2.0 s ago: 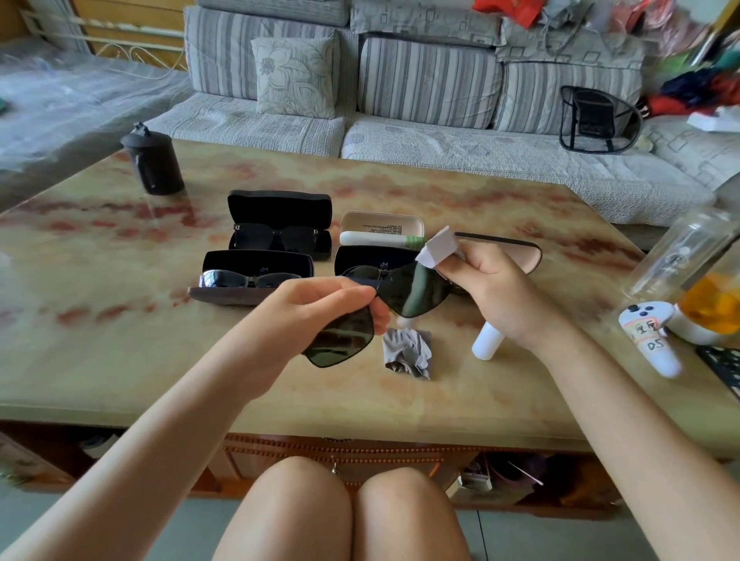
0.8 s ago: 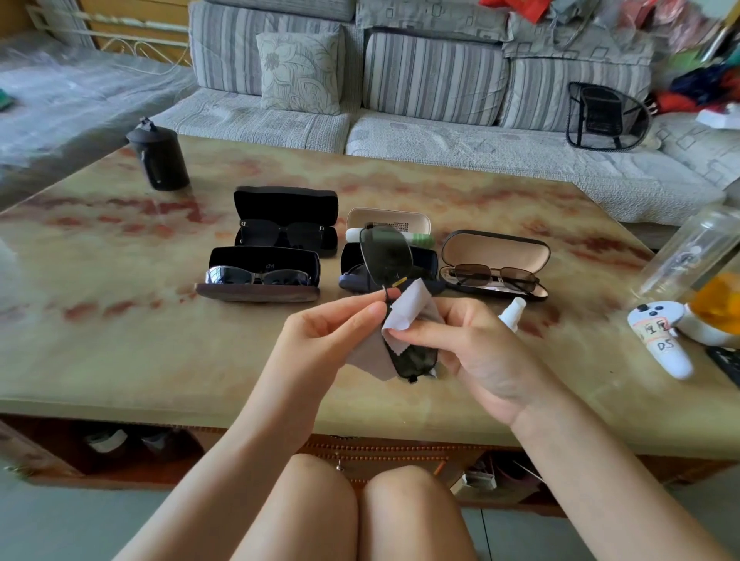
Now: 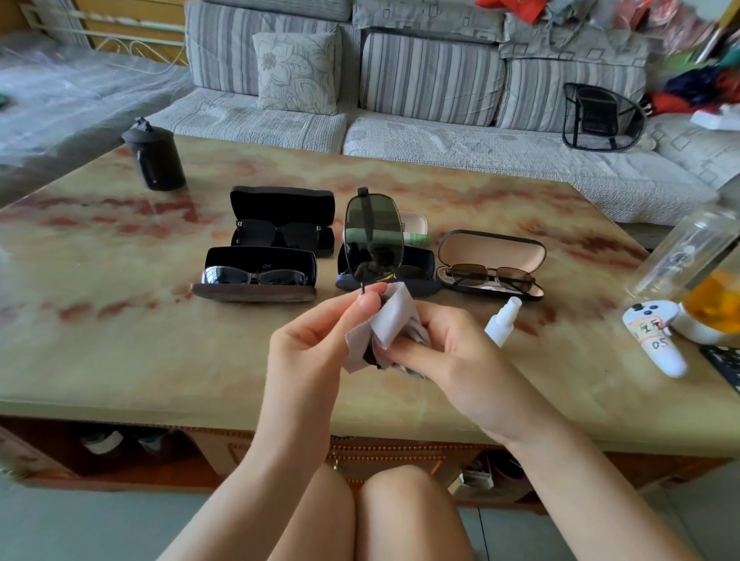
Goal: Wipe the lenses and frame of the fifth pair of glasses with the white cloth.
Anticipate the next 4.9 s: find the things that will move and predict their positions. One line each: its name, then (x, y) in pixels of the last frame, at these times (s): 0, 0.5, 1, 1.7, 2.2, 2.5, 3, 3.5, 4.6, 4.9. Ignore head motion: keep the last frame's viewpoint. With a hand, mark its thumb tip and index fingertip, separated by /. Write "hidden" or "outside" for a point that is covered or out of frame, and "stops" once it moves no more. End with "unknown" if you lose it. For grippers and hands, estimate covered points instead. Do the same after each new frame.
dark green-lensed sunglasses: (373, 272) (374, 281) (390, 279) (381, 284) (381, 288) (386, 289) (386, 287) (385, 293) (377, 280) (389, 291)
white cleaning cloth: (387, 324) (382, 318) (386, 327) (388, 328) (389, 343) (396, 321) (399, 321) (419, 319) (391, 359) (401, 348)
left hand: (380, 303)/(392, 291) (365, 275)/(387, 304) (363, 305)/(379, 293) (372, 303)/(399, 296) (373, 296)/(401, 294) (378, 303)/(407, 301) (381, 303)/(405, 299) (374, 290)/(399, 285) (367, 287)/(391, 283) (383, 299)/(407, 301)
right hand: (373, 337)/(367, 338) (361, 323)/(351, 324) (377, 325)/(370, 308) (383, 329)/(365, 310) (370, 358)/(370, 330) (392, 315)/(373, 303) (392, 319)/(378, 313) (412, 307)/(391, 338) (379, 371)/(377, 366) (385, 361)/(381, 352)

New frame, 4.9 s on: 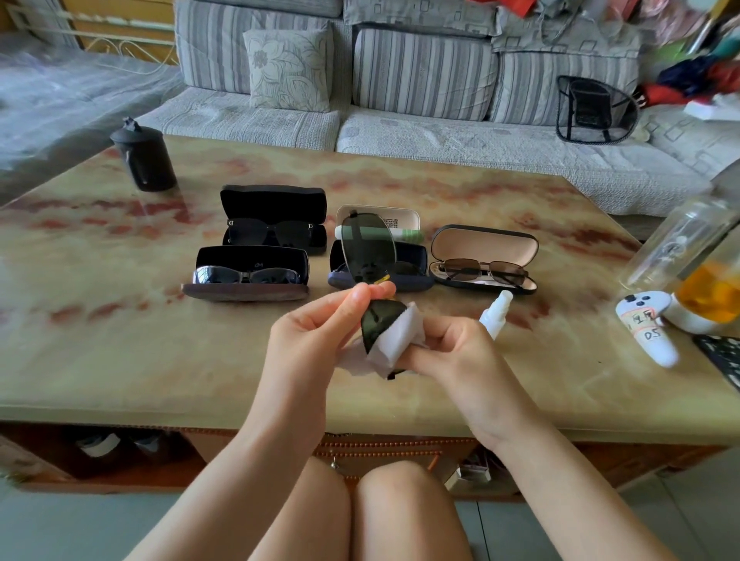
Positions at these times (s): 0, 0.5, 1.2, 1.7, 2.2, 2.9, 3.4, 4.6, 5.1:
dark green-lensed sunglasses: (376, 287) (376, 295) (386, 297) (382, 294) (378, 296) (367, 291) (352, 292) (360, 313) (369, 321)
white cleaning cloth: (390, 344) (402, 308) (404, 315) (396, 318) (416, 319) (385, 361) (389, 375) (411, 292) (389, 274)
left hand: (369, 295)/(394, 296) (367, 296)/(391, 295) (383, 302)/(404, 305) (379, 304)/(398, 301) (369, 294)/(391, 290) (354, 279)/(386, 279) (340, 279)/(363, 280) (357, 297)/(374, 326) (364, 307)/(369, 335)
right hand: (373, 357)/(369, 348) (381, 299)/(362, 318) (398, 327)/(377, 308) (384, 326)/(365, 322) (400, 321)/(388, 336) (366, 371)/(377, 388) (384, 377)/(381, 391) (402, 278)/(399, 279) (391, 266)/(373, 261)

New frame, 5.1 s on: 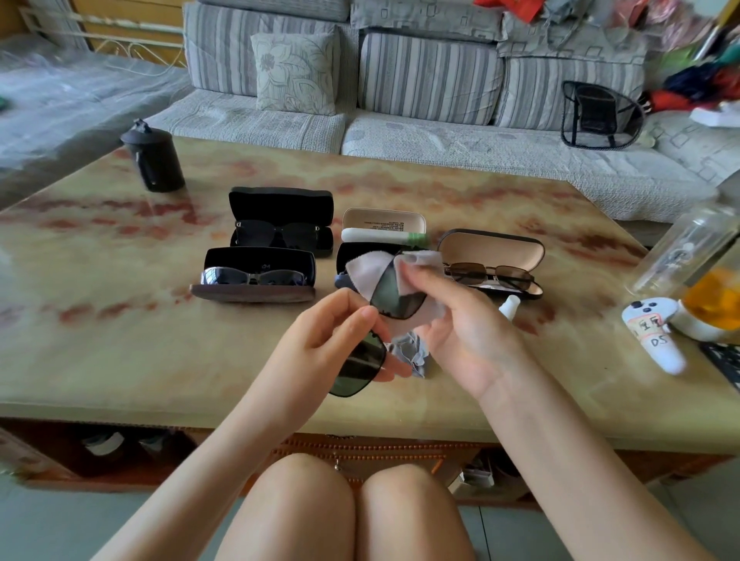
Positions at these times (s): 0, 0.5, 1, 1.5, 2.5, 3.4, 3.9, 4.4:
dark green-lensed sunglasses: (379, 324) (373, 329) (383, 316) (369, 318) (377, 300) (370, 306) (373, 321) (378, 310)
white cleaning cloth: (399, 278) (394, 284) (407, 262) (425, 288) (426, 299) (402, 274) (408, 318) (423, 305)
left hand: (375, 310)/(379, 338) (376, 309)/(381, 334) (371, 312)/(377, 337) (360, 304)/(359, 337) (375, 347)/(366, 288) (341, 342)/(355, 284) (354, 346)/(373, 293) (344, 337)/(363, 281)
right hand: (401, 270)/(383, 265) (371, 291)/(368, 300) (405, 250)/(412, 256) (415, 276)/(391, 267) (398, 309)/(397, 304) (417, 277)/(376, 295) (384, 329)/(403, 335) (405, 293)/(440, 317)

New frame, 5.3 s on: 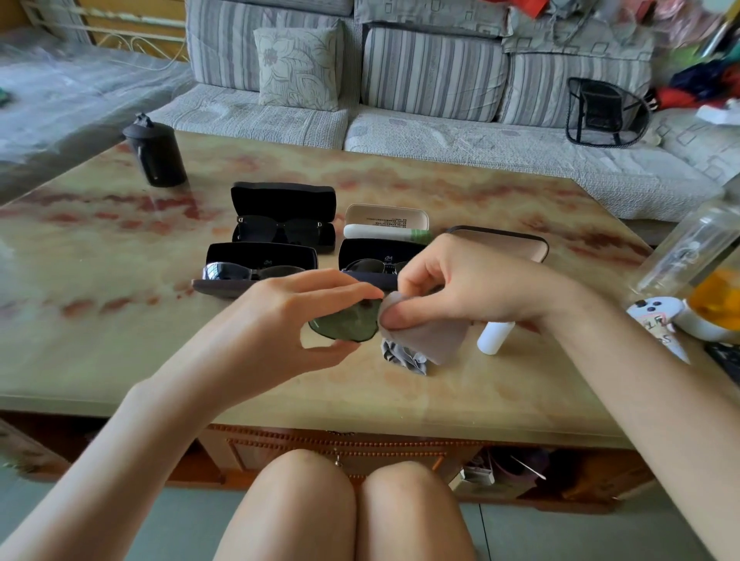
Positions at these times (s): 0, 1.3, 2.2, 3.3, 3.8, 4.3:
dark green-lensed sunglasses: (370, 318) (360, 290) (353, 276) (361, 281) (359, 278) (401, 202)
white cleaning cloth: (423, 333) (446, 281) (390, 349) (378, 358) stops
left hand: (359, 343)/(381, 293) (344, 327)/(344, 270) (336, 316)/(334, 265) (337, 320)/(326, 242) (334, 314)/(325, 239) (372, 221)/(363, 185)
right hand: (378, 319)/(412, 327) (444, 250)/(437, 302) (379, 318)/(372, 341) (441, 270)/(420, 264) (444, 275)/(418, 272) (451, 204)/(447, 203)

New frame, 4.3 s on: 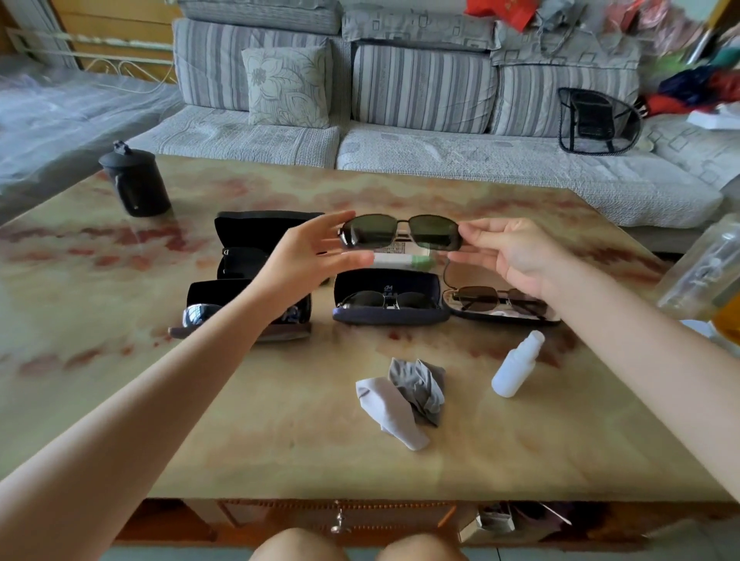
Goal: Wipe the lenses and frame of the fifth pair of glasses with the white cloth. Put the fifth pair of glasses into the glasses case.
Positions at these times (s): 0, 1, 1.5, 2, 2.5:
dark green-lensed sunglasses: (401, 231) (396, 249) (386, 262) stops
left hand: (371, 255)/(359, 213) (352, 268)/(359, 263) (353, 269)/(349, 248) (343, 274)/(348, 254) (344, 273)/(347, 255)
right hand: (456, 231)/(452, 230) (432, 238)/(429, 236) (430, 262)/(426, 259) (426, 264)/(424, 264) (424, 262)/(420, 265)

